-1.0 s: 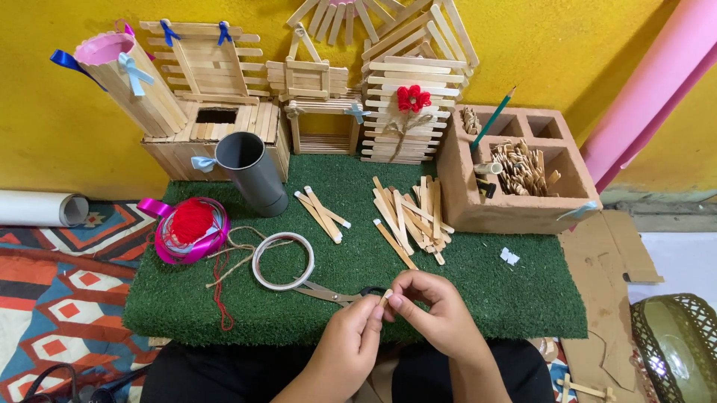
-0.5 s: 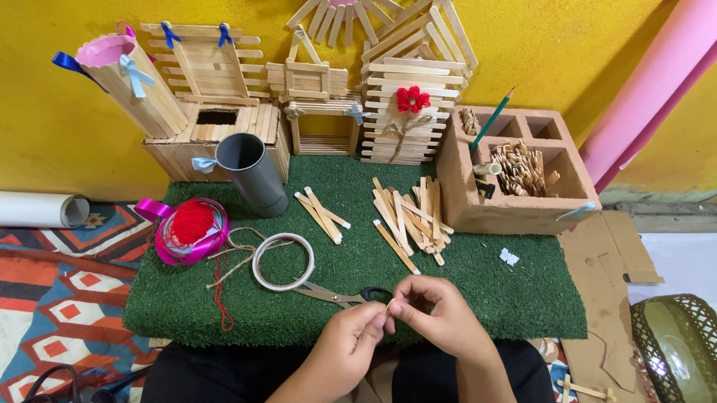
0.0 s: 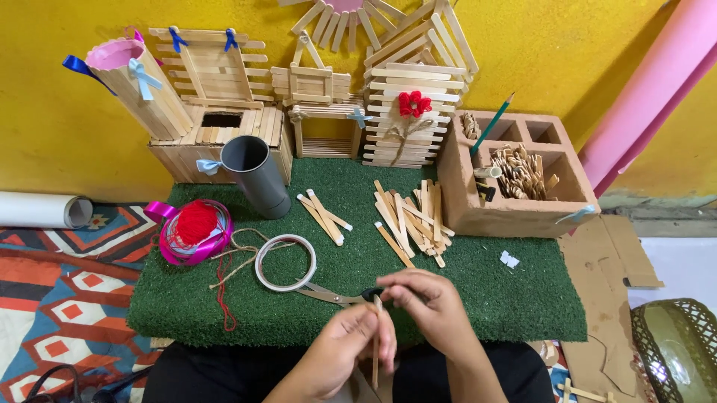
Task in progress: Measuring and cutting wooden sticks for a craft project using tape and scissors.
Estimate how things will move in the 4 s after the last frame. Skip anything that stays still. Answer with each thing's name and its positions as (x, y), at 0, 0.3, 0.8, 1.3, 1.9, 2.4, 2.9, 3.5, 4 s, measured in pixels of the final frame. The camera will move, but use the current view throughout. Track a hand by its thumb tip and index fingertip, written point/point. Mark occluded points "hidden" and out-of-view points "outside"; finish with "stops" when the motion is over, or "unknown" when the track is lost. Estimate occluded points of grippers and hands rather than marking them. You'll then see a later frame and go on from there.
wooden craft stick with taped tip: (376, 339) (352, 295) (377, 256) stops
white tape roll: (286, 263) (286, 263) (281, 259) (293, 263) (300, 271) (337, 291) (340, 297) (341, 297) (311, 325)
black-handled scissors: (341, 299) (341, 299) (341, 299) (341, 300) (388, 285) (382, 303) (383, 315) (385, 316) (371, 287)
left hand: (376, 310)/(383, 341) (340, 280)/(367, 285) (304, 289)/(315, 256) (291, 278)/(291, 263) (300, 283)/(300, 256) (341, 310)/(353, 287) (351, 326)/(366, 308) (351, 327)/(366, 310) (316, 312)/(323, 284)
right hand: (391, 293)/(378, 284) (361, 330)/(361, 323) (395, 283)/(401, 284) (376, 315)/(371, 300) (423, 322)/(408, 285) (401, 350)/(393, 303) (405, 358)/(394, 316) (409, 356)/(394, 320) (386, 327)/(394, 290)

